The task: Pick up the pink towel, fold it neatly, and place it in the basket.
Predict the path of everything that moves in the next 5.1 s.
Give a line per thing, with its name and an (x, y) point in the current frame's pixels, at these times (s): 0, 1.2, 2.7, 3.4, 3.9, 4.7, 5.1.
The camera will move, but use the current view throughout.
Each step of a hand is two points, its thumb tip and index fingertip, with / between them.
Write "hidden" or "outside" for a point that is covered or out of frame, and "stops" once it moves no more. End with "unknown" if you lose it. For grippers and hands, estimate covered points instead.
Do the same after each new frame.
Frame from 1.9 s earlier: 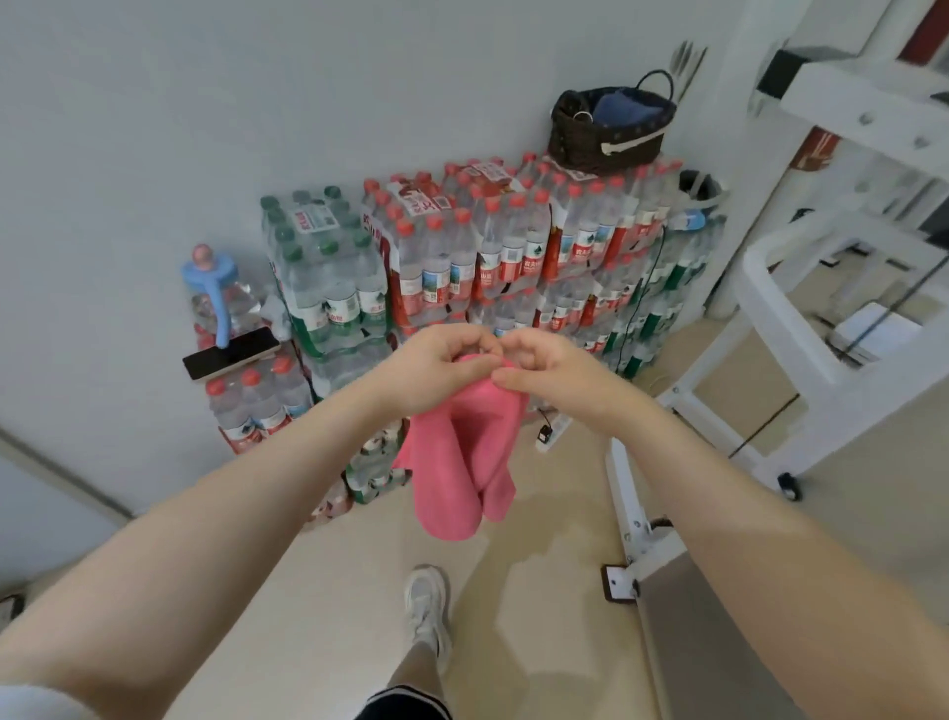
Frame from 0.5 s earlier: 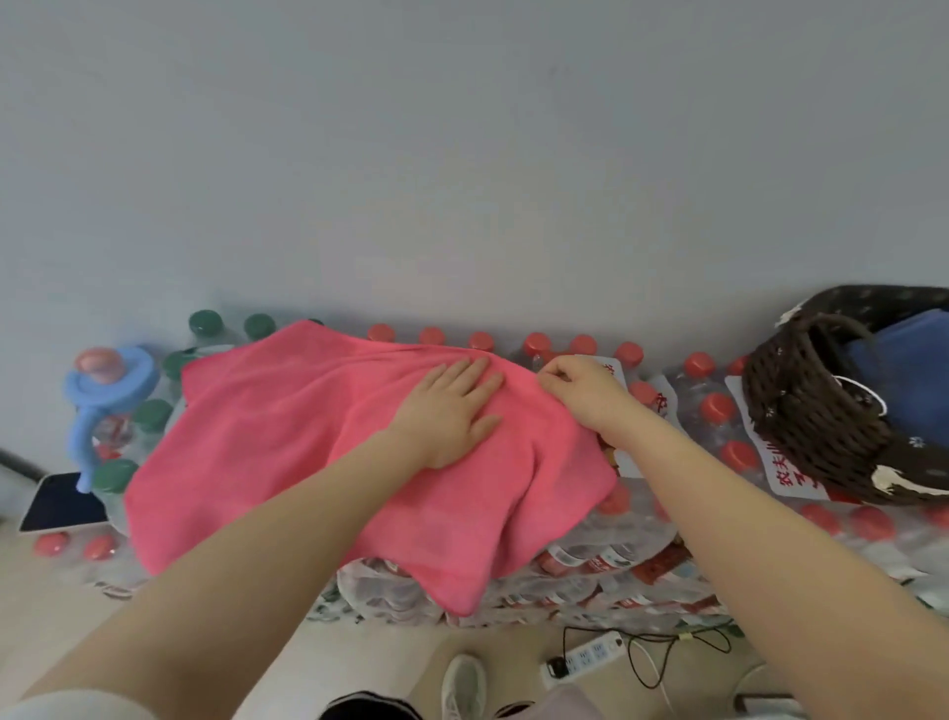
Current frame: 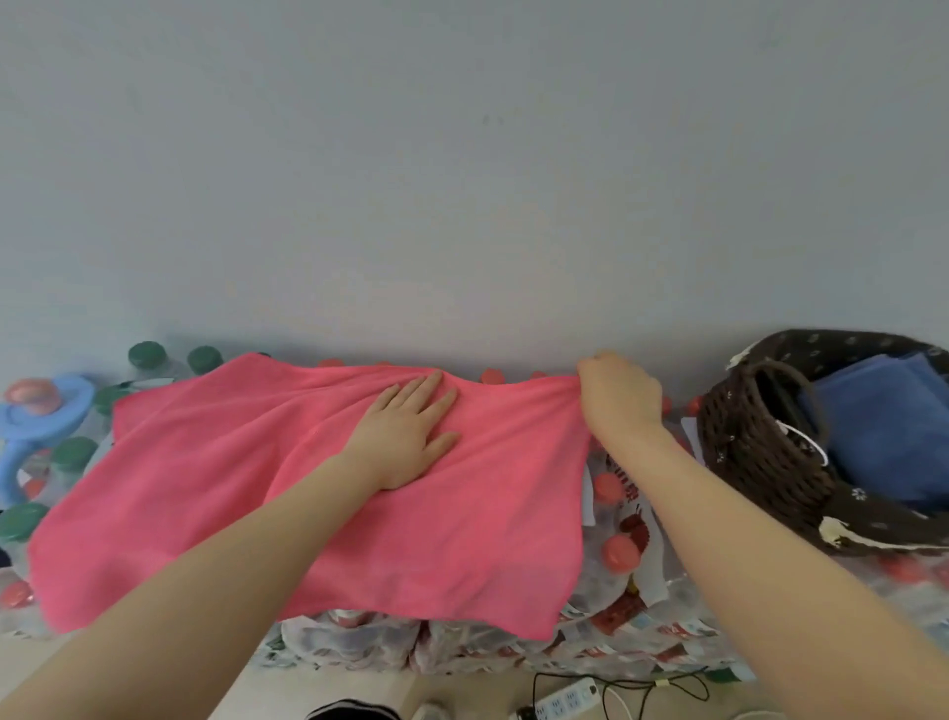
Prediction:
pink towel: (334, 490) (246, 501) (353, 494) (395, 510) (391, 538) (333, 561) (335, 557)
left hand: (455, 437)/(458, 384) (47, 439)/(18, 476) (384, 473)/(346, 453) (493, 571)/(485, 574) (479, 563)/(470, 580) (422, 589)/(426, 620) (416, 587)/(422, 614)
right hand: (600, 376)/(592, 372) (113, 294)/(138, 315) (556, 502)/(538, 485) (506, 589)/(509, 580) (546, 603)/(536, 615) (431, 620)/(420, 587) (443, 598)/(454, 602)

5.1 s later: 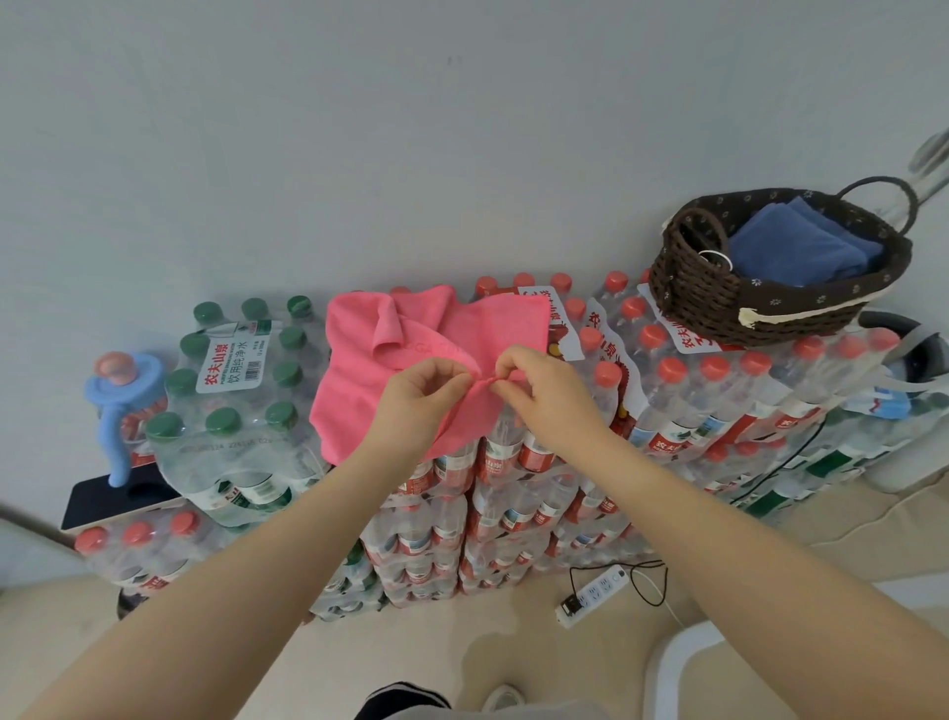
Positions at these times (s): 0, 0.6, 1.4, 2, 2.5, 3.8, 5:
pink towel: (412, 364) (410, 360) (481, 512) (435, 454) (443, 346) (451, 352) (456, 356)
left hand: (470, 375)/(479, 378) (478, 365)/(476, 373) (379, 346)/(365, 344) (298, 386)/(311, 372) (321, 251)/(332, 246) (336, 391)/(336, 390) (340, 410)/(357, 378)
right hand: (489, 380)/(496, 382) (486, 364)/(497, 344) (609, 445)/(592, 453) (591, 359)/(580, 350) (547, 231)/(552, 245) (572, 390)/(576, 385) (614, 360)/(600, 338)

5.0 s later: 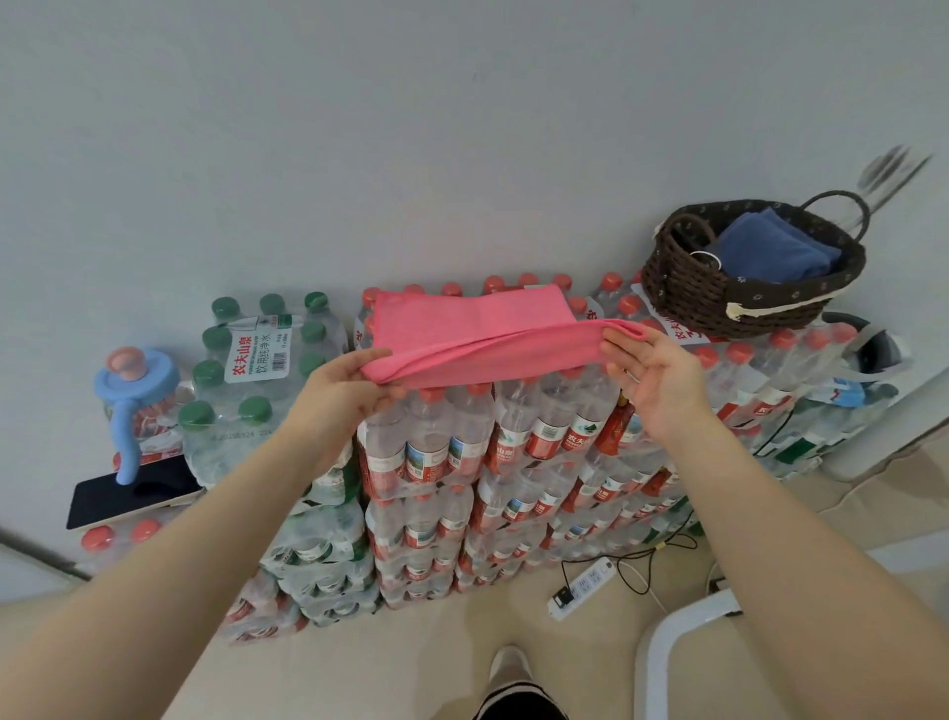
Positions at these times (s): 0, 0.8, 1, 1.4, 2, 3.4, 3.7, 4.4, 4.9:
pink towel: (489, 341) (487, 324) (487, 326) (486, 326) (488, 330) (471, 324) (474, 328) (489, 305) (531, 311)
left hand: (384, 392)/(397, 362) (391, 287)/(397, 300) (387, 288)/(391, 296) (405, 292)/(402, 276) (439, 302)/(406, 282) (466, 311)/(440, 285) (465, 311)/(436, 299) (478, 277)/(475, 279) (535, 270)/(544, 278)
right hand: (629, 345)/(618, 325) (567, 282)/(566, 294) (563, 280)/(563, 293) (536, 276)/(539, 265) (555, 304)/(573, 294) (478, 298)/(489, 300) (495, 310)/(507, 288) (491, 310)/(509, 300) (542, 301)/(559, 286)

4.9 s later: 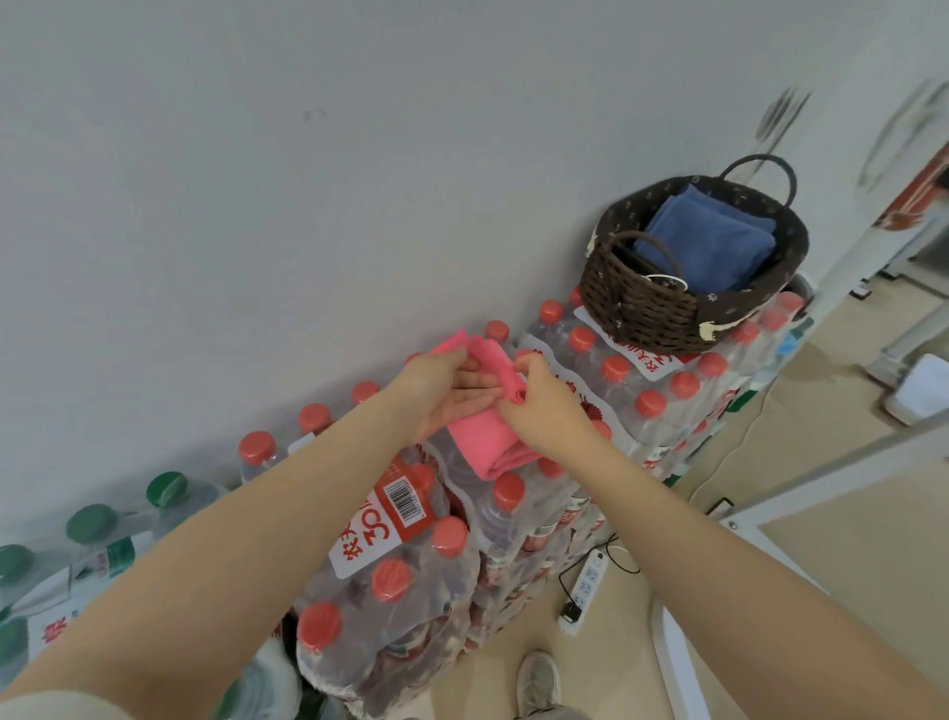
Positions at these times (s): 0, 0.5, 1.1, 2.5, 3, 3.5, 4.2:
pink towel: (486, 416) (502, 408) (533, 398) (681, 256) (681, 255) (684, 275) (684, 275)
left hand: (473, 354)/(489, 365) (500, 426)/(519, 377) (491, 393)/(512, 360) (649, 232)/(636, 229) (655, 288)/(621, 297) (701, 196)/(702, 198) (702, 203)/(714, 204)
right hand: (497, 397)/(507, 362) (544, 432)/(525, 403) (598, 383)/(579, 362) (696, 253)/(669, 244) (696, 293)/(655, 267) (759, 205)/(752, 208) (778, 223)/(778, 226)

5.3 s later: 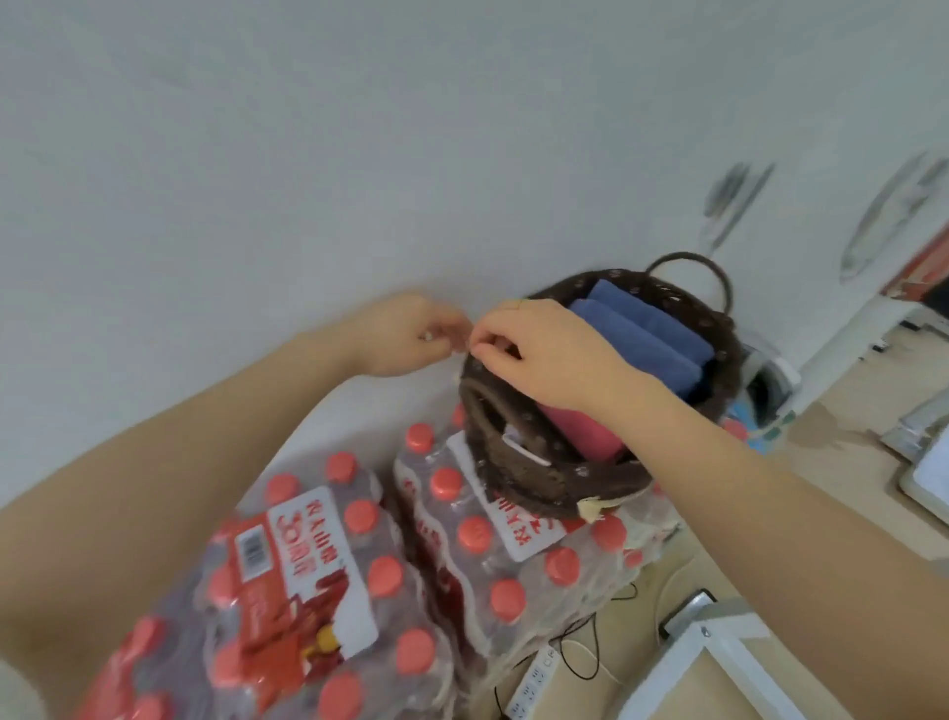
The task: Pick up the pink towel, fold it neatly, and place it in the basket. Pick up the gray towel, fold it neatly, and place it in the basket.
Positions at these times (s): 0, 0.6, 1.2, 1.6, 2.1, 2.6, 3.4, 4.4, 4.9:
left hand: (442, 347)/(457, 346) outside unknown
right hand: (458, 348)/(450, 352) outside unknown

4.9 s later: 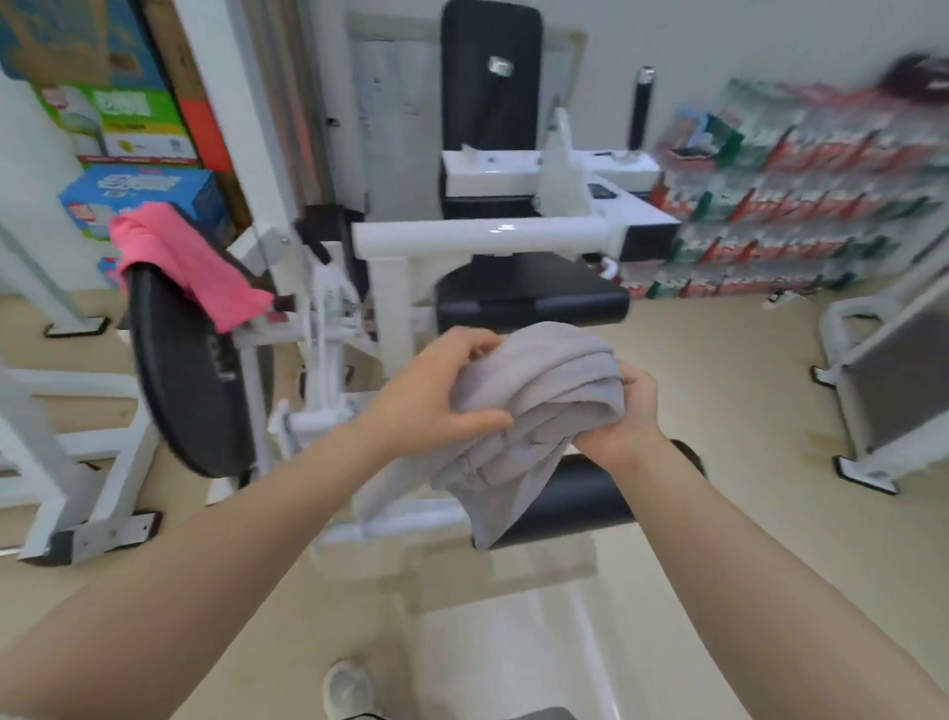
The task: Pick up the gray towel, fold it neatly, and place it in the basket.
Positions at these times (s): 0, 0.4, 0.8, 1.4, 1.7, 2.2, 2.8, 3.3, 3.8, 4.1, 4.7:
gray towel: (512, 416) (749, 570) (815, 518) (887, 367) (911, 360) (913, 286) (858, 202) (817, 153) (795, 112) (772, 138) (765, 152)
left hand: (513, 407)/(505, 351) (820, 489)/(817, 494) outside outside outside outside (904, 129)/(896, 123) (868, 80)/(857, 82) (818, 33)/(812, 36) (777, 59)/(783, 54) (820, 79)/(798, 87)
right hand: (591, 363)/(570, 359) (933, 510)/(947, 496) outside outside outside outside outside/(943, 145) (911, 92)/(904, 96) (861, 53)/(857, 59) (831, 70)/(825, 73) (839, 72)/(831, 76)

